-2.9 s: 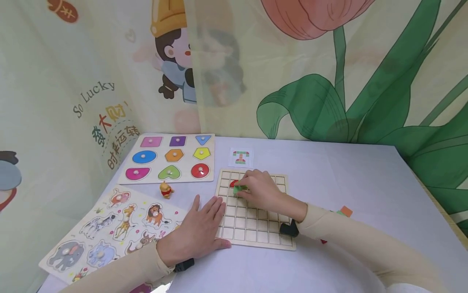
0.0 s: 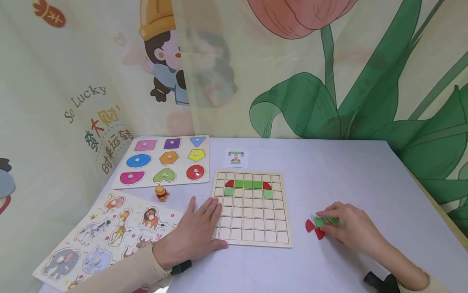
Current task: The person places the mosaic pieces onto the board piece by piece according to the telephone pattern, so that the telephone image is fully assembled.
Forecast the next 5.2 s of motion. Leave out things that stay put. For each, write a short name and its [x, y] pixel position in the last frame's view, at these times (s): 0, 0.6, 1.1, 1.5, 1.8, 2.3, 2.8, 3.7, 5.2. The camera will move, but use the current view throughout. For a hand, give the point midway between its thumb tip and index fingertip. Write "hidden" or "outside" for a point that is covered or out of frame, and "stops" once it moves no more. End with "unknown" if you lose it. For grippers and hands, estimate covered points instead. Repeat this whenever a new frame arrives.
orange square tile: [331, 228] [331, 226] [331, 228] [329, 227] [326, 222] [289, 207] [253, 194] [247, 193] [247, 193]
right hand: [318, 223] [319, 228] [332, 234] [328, 231] [324, 225] [287, 208] [250, 194] [243, 194] [338, 203]

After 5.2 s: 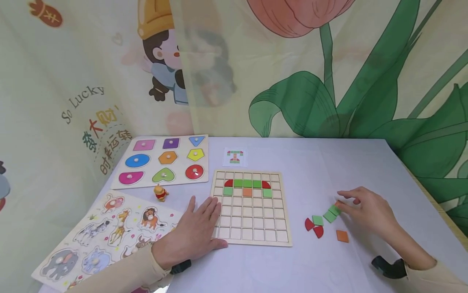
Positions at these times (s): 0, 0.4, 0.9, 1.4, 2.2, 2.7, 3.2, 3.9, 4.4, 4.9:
orange square tile: hidden [340, 206] [340, 205] [335, 195] [257, 202] [247, 202] stops
right hand: [337, 202] [342, 208] [342, 206] [334, 200] [256, 203] [244, 203] [244, 203] [247, 203] [267, 200] [311, 213]

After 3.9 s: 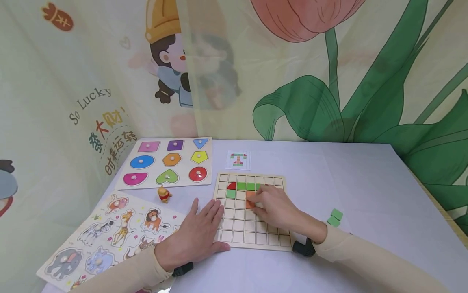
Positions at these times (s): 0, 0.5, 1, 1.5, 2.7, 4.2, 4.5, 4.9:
orange square tile: hidden hidden hidden [346, 241] [317, 232] [249, 213] stops
right hand: [250, 206] [270, 204] [315, 217] [341, 239] [313, 234] [244, 215] [245, 216] [248, 217]

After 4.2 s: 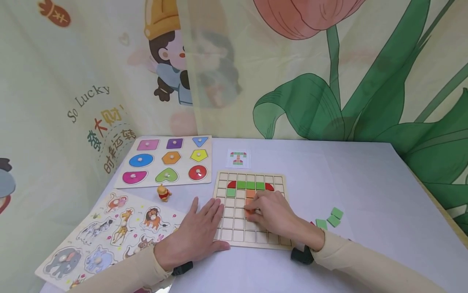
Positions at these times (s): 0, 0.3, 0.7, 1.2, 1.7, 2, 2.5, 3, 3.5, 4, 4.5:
right hand: [244, 214] [245, 215] [248, 216] [262, 214] [309, 216] [327, 227] [319, 237] [317, 237] [319, 239] [316, 235] [316, 232]

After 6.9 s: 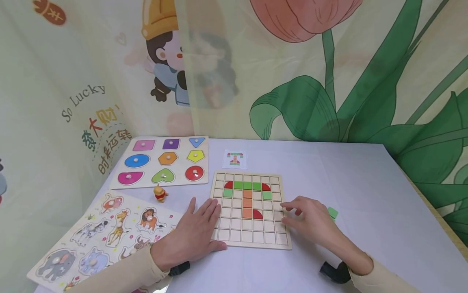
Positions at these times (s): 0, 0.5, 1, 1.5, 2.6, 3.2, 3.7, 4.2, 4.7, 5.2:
red quarter-circle tile: hidden [305, 225] [305, 225] [302, 227] [280, 214] [241, 212] [236, 212] stops
right hand: [281, 214] [299, 228] [300, 230] [298, 229] [277, 218] [236, 215] [233, 218] [235, 217] [261, 202] [316, 212]

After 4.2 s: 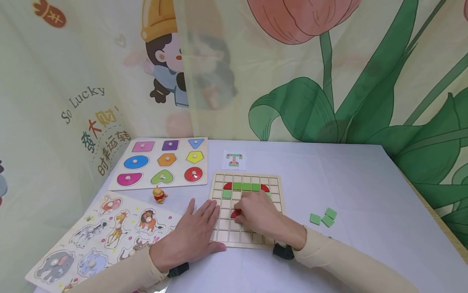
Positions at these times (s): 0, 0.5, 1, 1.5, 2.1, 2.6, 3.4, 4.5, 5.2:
light green square tile: [331, 213] [331, 213] [331, 213] [331, 213] [330, 212] [333, 210] [264, 216] [235, 225] [235, 225]
right hand: [234, 217] [260, 203] [315, 212] [335, 216] [332, 215] [335, 212] [264, 218] [232, 226] [270, 217]

